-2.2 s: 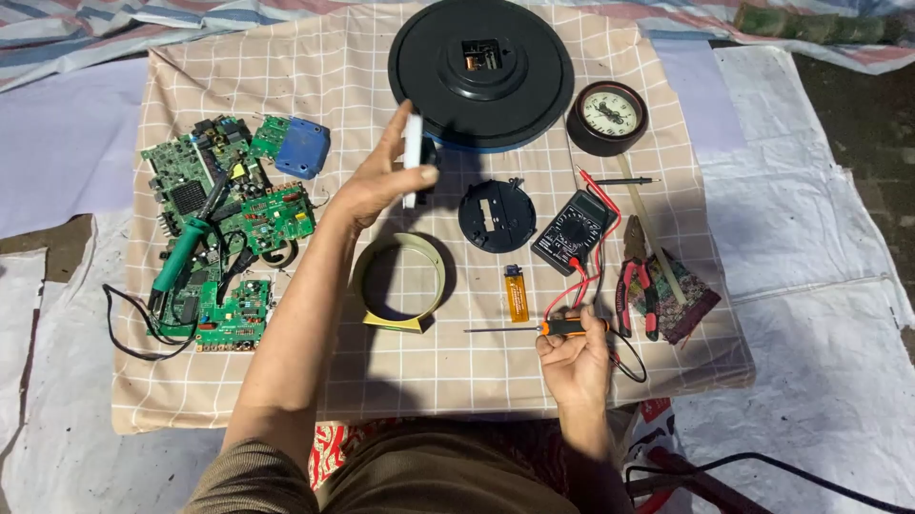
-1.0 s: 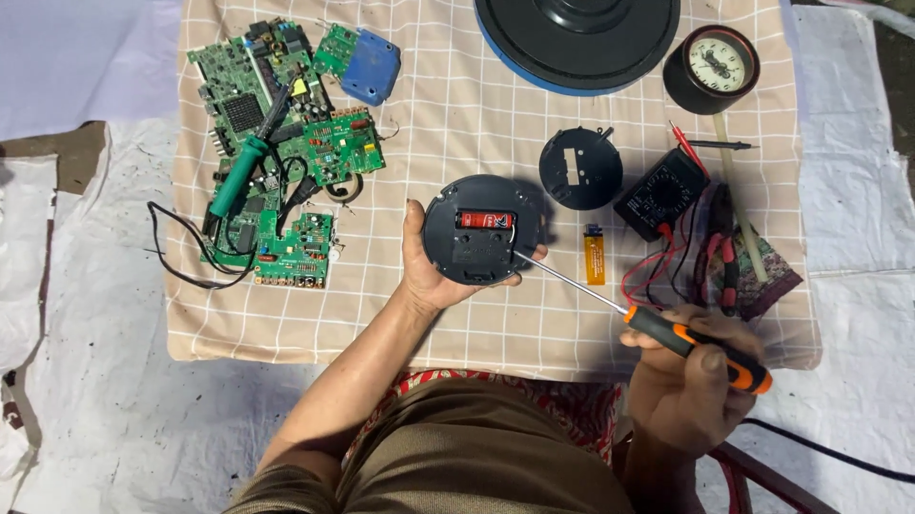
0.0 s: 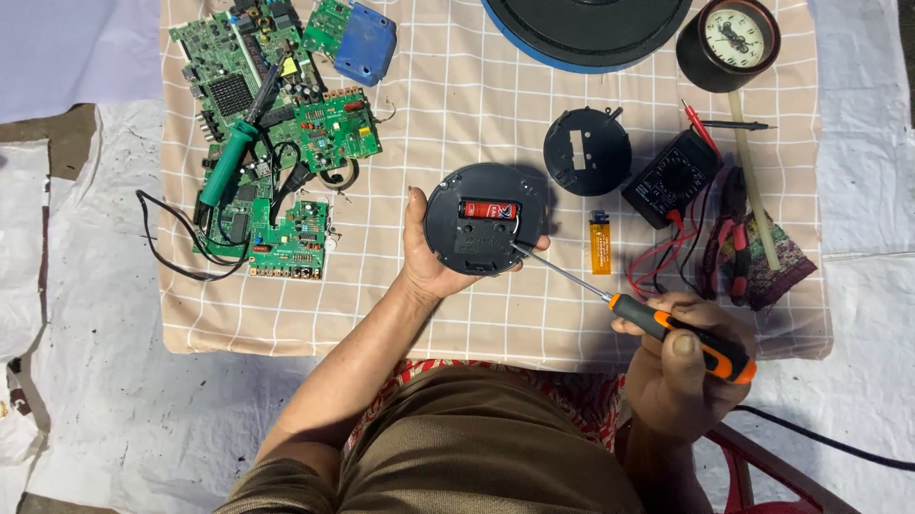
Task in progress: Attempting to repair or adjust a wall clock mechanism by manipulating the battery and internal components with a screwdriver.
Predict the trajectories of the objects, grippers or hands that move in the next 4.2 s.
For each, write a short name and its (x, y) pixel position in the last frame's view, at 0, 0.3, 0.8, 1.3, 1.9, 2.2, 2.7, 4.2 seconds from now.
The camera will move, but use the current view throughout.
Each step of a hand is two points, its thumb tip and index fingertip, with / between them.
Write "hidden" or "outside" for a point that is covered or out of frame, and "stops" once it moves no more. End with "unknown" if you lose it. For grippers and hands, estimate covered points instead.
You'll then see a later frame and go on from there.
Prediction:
round black clock mechanism with red battery: (485, 220) (485, 219) (484, 217) (485, 217) (493, 223) (495, 227) (493, 223) (517, 239)
orange and black screwdriver: (635, 311) (635, 313) (626, 320) (612, 330) (631, 331) (622, 333) (636, 337) (592, 265)
left hand: (416, 189)/(509, 174) (417, 189)/(510, 174) (417, 190)/(508, 173) (418, 192)/(508, 176) (426, 196)/(509, 178) (428, 200)/(515, 177) (428, 194)/(513, 175) (466, 228)/(517, 216)
right hand: (680, 342)/(694, 317) (673, 345)/(696, 320) (641, 355)/(679, 336) (615, 372)/(647, 354) (639, 378)/(679, 361) (630, 378)/(664, 360) (645, 385)/(686, 367) (562, 251)/(577, 238)

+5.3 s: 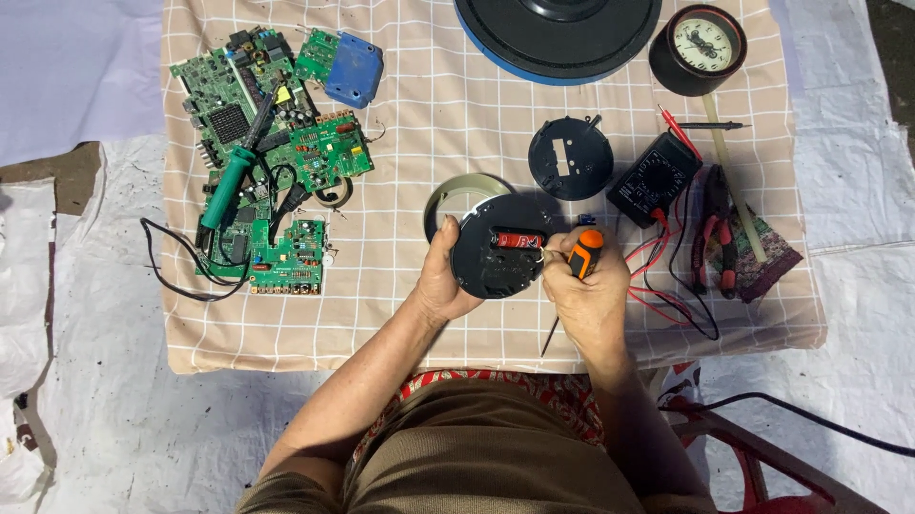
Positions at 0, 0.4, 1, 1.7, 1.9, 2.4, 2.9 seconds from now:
orange and black screwdriver: (579, 267) (580, 271) (584, 271) (585, 279) (586, 276) (583, 290) (571, 296)
left hand: (449, 219)/(498, 214) (450, 213)/(508, 214) (463, 227)/(513, 221) (462, 214)/(516, 223) (486, 240)/(513, 236) (512, 258)/(499, 240) (506, 250)/(498, 238)
right hand: (547, 262)/(565, 247) (548, 259)/(558, 253) (551, 257)/(565, 255) (549, 261)/(571, 256) (552, 257)/(575, 252) (559, 256)/(571, 251) (540, 264)/(551, 263)

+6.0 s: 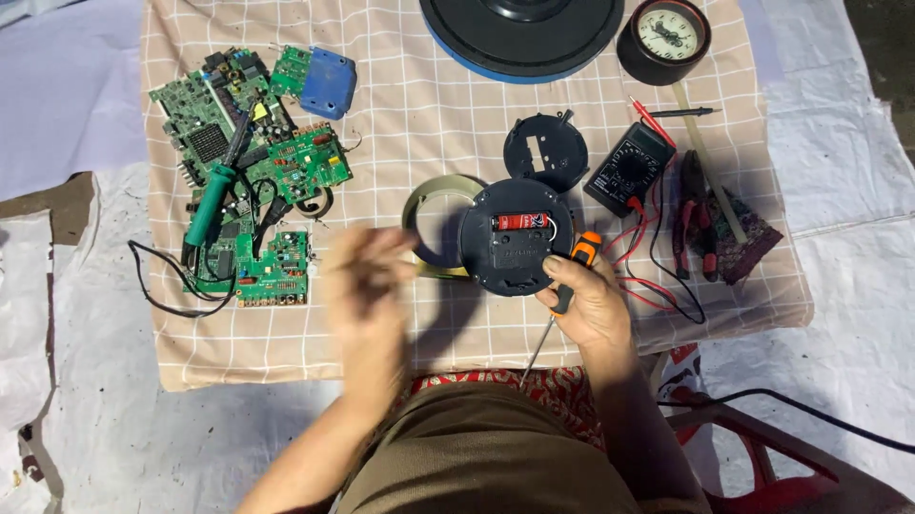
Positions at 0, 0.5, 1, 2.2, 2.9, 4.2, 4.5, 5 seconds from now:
round black clock mechanism with red battery: (516, 237) (499, 231) (463, 204) (470, 210) (471, 212) (484, 221) (483, 219) (472, 209)
orange and black screwdriver: (566, 296) (547, 297) (581, 309) (605, 249) (600, 243) (601, 247) (605, 250) (604, 254)
left hand: (404, 307)/(361, 235) (497, 264)/(486, 249) (463, 228)/(450, 213) (460, 241)/(448, 225) (461, 245)/(449, 228) (471, 252)/(458, 231) (471, 249)/(458, 228) (469, 236)/(457, 218)
right hand: (547, 265)/(549, 243) (519, 256)/(533, 249) (609, 272)/(591, 260) (675, 244)/(641, 250) (669, 240)/(635, 249) (662, 224)/(632, 229) (663, 226)/(637, 234) (665, 242)/(638, 250)

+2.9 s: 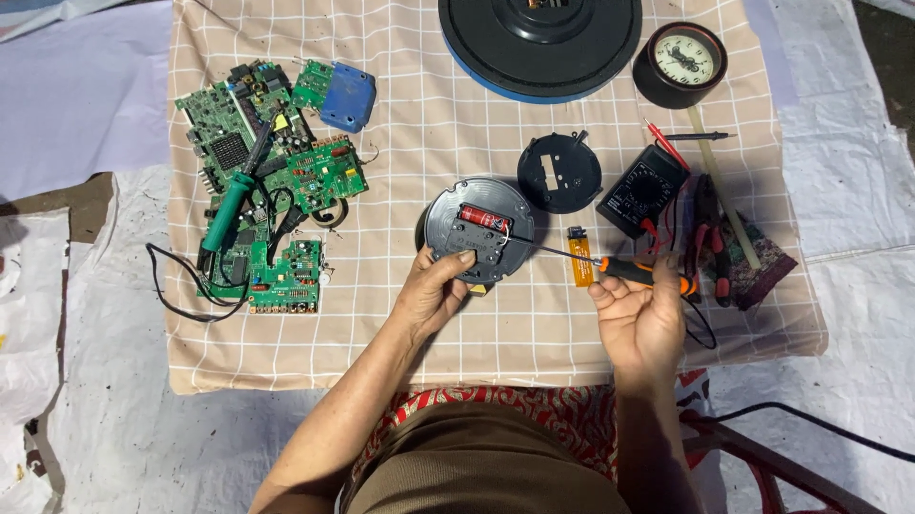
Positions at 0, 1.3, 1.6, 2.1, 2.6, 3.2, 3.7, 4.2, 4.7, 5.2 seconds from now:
round black clock mechanism with red battery: (479, 230) (491, 239) (490, 237) (480, 228) (490, 235) (495, 243) (500, 250) (496, 246) (494, 244) (470, 217)
left hand: (468, 262)/(456, 245) (477, 269)/(465, 249) (477, 267)/(465, 246) (476, 254)/(465, 236) (475, 264)/(465, 246) (479, 272)/(470, 248) (482, 278)/(476, 252) (481, 271)/(478, 244) (483, 268)/(478, 243) (472, 242)/(462, 230)
right hand: (675, 264)/(641, 272) (668, 247)/(638, 252) (670, 250)/(643, 257) (671, 266)/(644, 273) (673, 255)/(651, 269) (663, 234)/(643, 250) (645, 230)/(623, 243) (643, 240)/(623, 250) (664, 250)/(644, 258) (655, 275)/(643, 267)

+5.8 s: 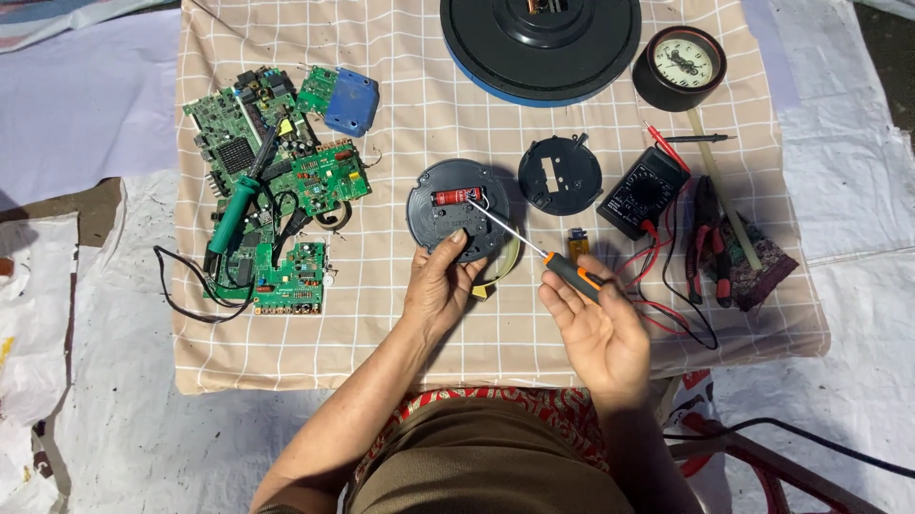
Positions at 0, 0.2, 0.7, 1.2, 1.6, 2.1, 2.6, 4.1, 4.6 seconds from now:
orange and black screwdriver: (552, 261) (549, 265) (511, 319) (491, 303) (486, 287) stops
left hand: (465, 233)/(451, 222) (464, 233)/(449, 222) (460, 237)/(445, 226) (465, 243)/(454, 230) (473, 239)/(451, 247) (472, 234)/(452, 236) (470, 239)/(453, 233) stops
right hand: (610, 288)/(584, 259) (584, 303)/(576, 264) (517, 341)/(507, 304) (491, 320)/(482, 295) (481, 296)/(475, 276) (485, 295)/(482, 276) (493, 292)/(492, 274) (486, 300)/(487, 279) (485, 298)/(486, 277)

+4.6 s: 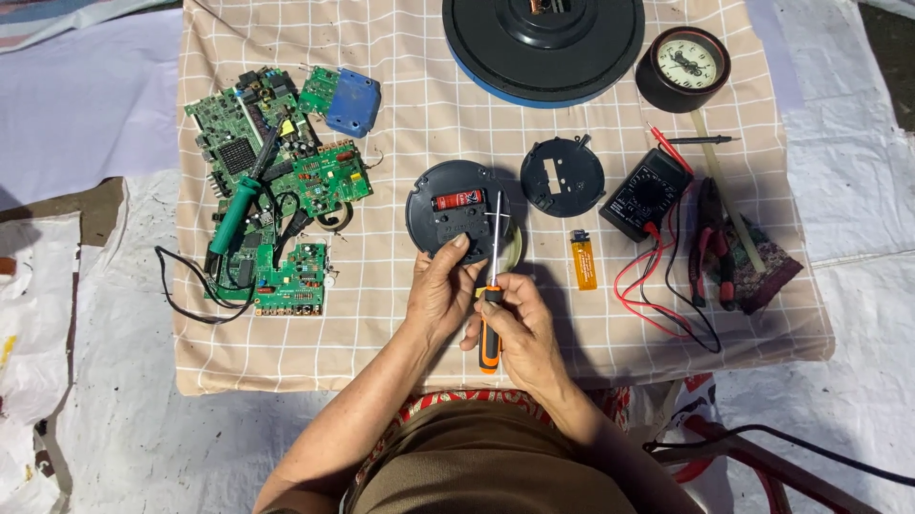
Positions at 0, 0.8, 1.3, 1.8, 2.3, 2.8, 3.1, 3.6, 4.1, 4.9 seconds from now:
round black clock mechanism with red battery: (457, 211) (463, 216) (483, 221) (482, 219) (377, 220) (382, 277) (390, 299) (422, 338) (464, 381) (469, 283)
orange and black screwdriver: (492, 293) (550, 299) (655, 314) (670, 325) (500, 282) (481, 251) (475, 195) (523, 313) (521, 344) (564, 306)
olive green ring-shaped clock housing: (508, 248) (508, 248) (508, 248) (508, 248) (466, 249) (447, 219) (435, 176) stops
left hand: (467, 242)/(450, 233) (459, 246)/(463, 224) (467, 242)/(469, 217) (470, 237)/(466, 206) (364, 240)/(355, 231) (367, 297)/(362, 283) (380, 315)/(372, 293) (411, 358)/(407, 321) (449, 398)/(451, 351) (466, 288)/(454, 268)
right hand: (484, 303)/(486, 281) (548, 316)/(551, 275) (674, 334)/(651, 282) (663, 320)/(640, 306) (481, 306)/(487, 274) (461, 269)/(471, 256) (457, 215)/(465, 204) (507, 299)/(499, 293) (491, 358)/(487, 329) (577, 273)/(543, 281)

